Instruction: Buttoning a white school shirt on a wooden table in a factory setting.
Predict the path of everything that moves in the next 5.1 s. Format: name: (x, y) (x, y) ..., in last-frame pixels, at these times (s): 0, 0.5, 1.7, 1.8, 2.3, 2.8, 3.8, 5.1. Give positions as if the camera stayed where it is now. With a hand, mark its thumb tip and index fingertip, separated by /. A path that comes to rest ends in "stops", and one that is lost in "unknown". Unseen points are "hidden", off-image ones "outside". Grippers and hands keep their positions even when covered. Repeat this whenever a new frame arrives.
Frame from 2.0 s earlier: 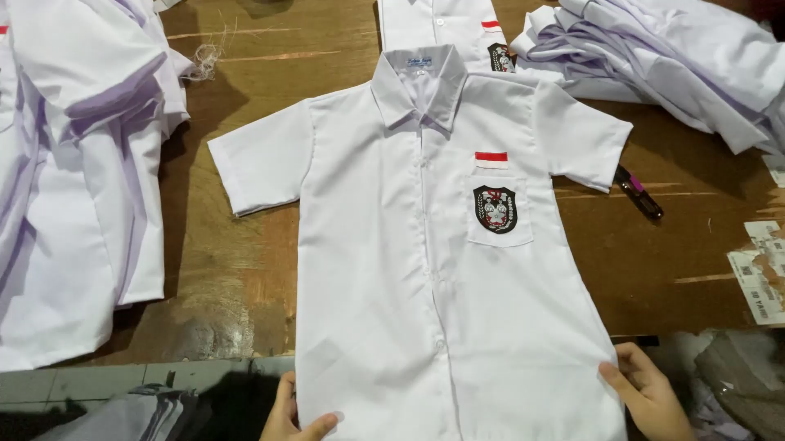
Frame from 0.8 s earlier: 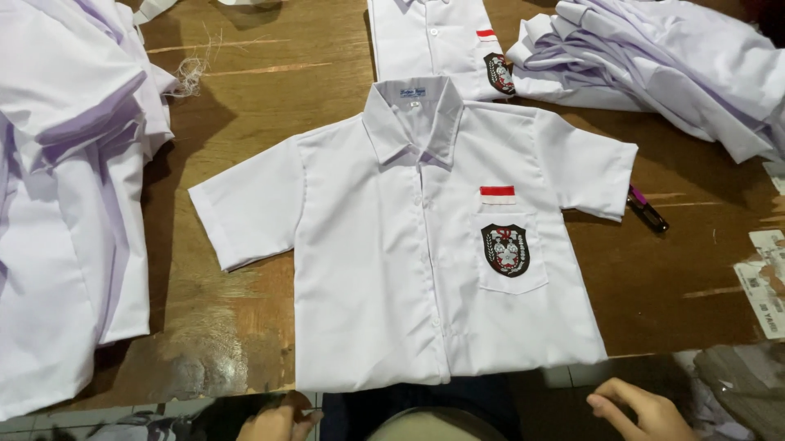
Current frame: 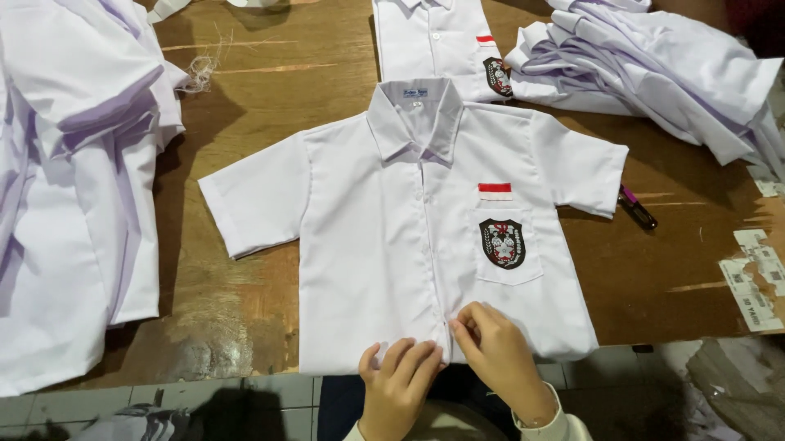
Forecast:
left hand: (441, 357)/(438, 354) (439, 363)/(441, 372) (414, 157)/(412, 150) (417, 156)/(412, 149) (421, 147)/(414, 148) (422, 150)/(419, 148) (420, 151)/(408, 135) (424, 154)/(414, 149)
right hand: (454, 323)/(463, 332) (457, 329)/(472, 345) (421, 156)/(428, 163) (421, 153)/(426, 162) (435, 154)/(434, 161) (429, 158)/(425, 166) (428, 155)/(426, 160) (428, 160)/(431, 162)

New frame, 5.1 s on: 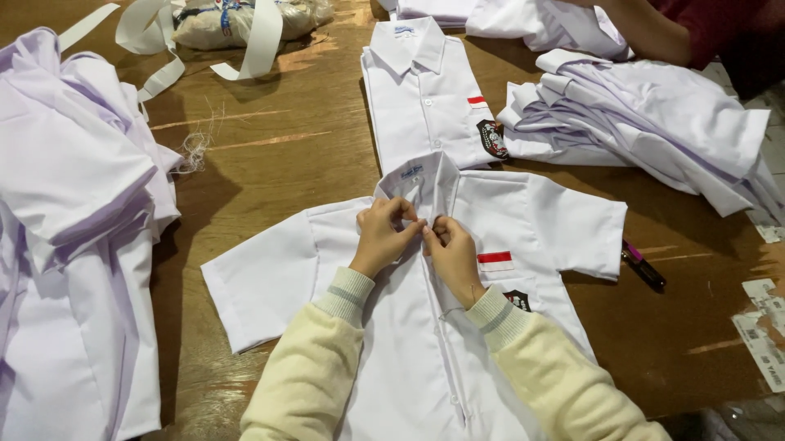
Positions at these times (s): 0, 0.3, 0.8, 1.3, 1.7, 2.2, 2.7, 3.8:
left hand: (423, 225)/(412, 221) (415, 223)/(414, 216) (411, 224)/(415, 219) (411, 225)/(415, 219) (409, 225)/(414, 219) (410, 227)/(416, 220) (413, 238)/(422, 220) (418, 225)/(419, 220)

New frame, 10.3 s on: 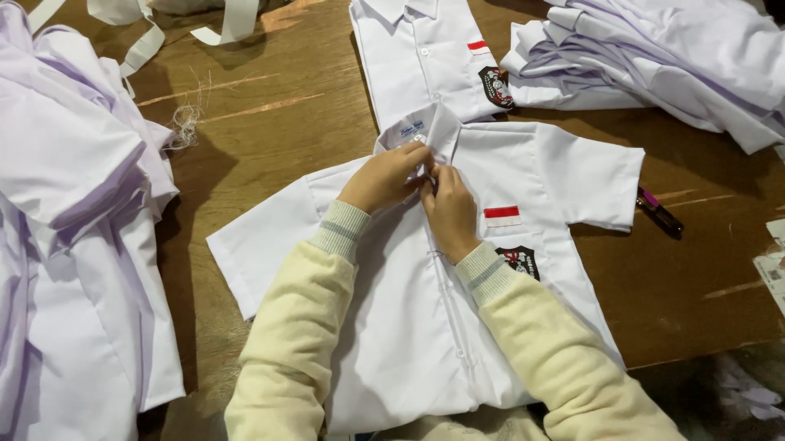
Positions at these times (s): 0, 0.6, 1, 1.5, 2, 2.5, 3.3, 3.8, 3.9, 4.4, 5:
left hand: (423, 184)/(429, 165) (420, 190)/(424, 159) (422, 191)/(421, 156) (419, 188)/(425, 158) (420, 186)/(426, 160) (422, 186)/(424, 163) (424, 184)/(427, 162) (434, 173)/(423, 177) (435, 175)/(422, 175) (435, 177)/(425, 175) (426, 177)/(425, 176)
right hand: (427, 183)/(433, 177) (427, 185)/(430, 175) (427, 186)/(433, 177) (427, 185)/(430, 176) (429, 185)/(433, 175) (430, 183)/(432, 174) (429, 179)/(432, 172) (435, 175)/(434, 172) (433, 177)/(433, 173) (456, 184)/(432, 170) (437, 176)/(425, 161)

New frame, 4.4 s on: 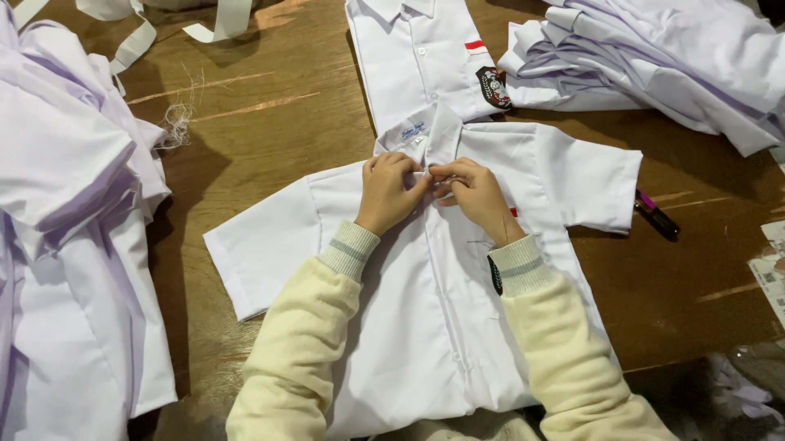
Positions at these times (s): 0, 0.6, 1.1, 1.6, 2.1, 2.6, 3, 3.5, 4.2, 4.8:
left hand: (432, 178)/(422, 176) (423, 177)/(422, 176) (427, 191)/(423, 180) (424, 187)/(419, 176) (417, 178)/(415, 171) (422, 176)/(413, 168) (421, 180)/(412, 171) (415, 180)/(419, 177) (420, 183)/(419, 171) (423, 180)/(413, 174)
right hand: (453, 185)/(429, 170) (434, 177)/(422, 162) (437, 172)/(432, 173) (430, 178)/(430, 174) (429, 175)/(432, 176) (430, 174)/(434, 175) (432, 179)/(434, 177) (435, 173)/(432, 176) (434, 176)/(432, 180) (428, 175)/(429, 178)

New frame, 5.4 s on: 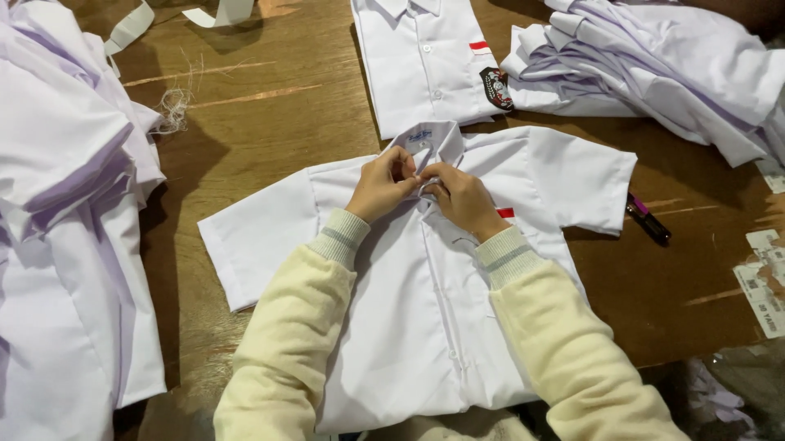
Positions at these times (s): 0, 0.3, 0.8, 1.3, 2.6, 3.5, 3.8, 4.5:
left hand: (416, 183)/(413, 170) (423, 183)/(421, 174) (427, 189)/(414, 177) (419, 185)/(420, 179) (422, 187)/(418, 177) (423, 187)/(421, 179) (421, 186)/(420, 179) (431, 192)/(420, 178)

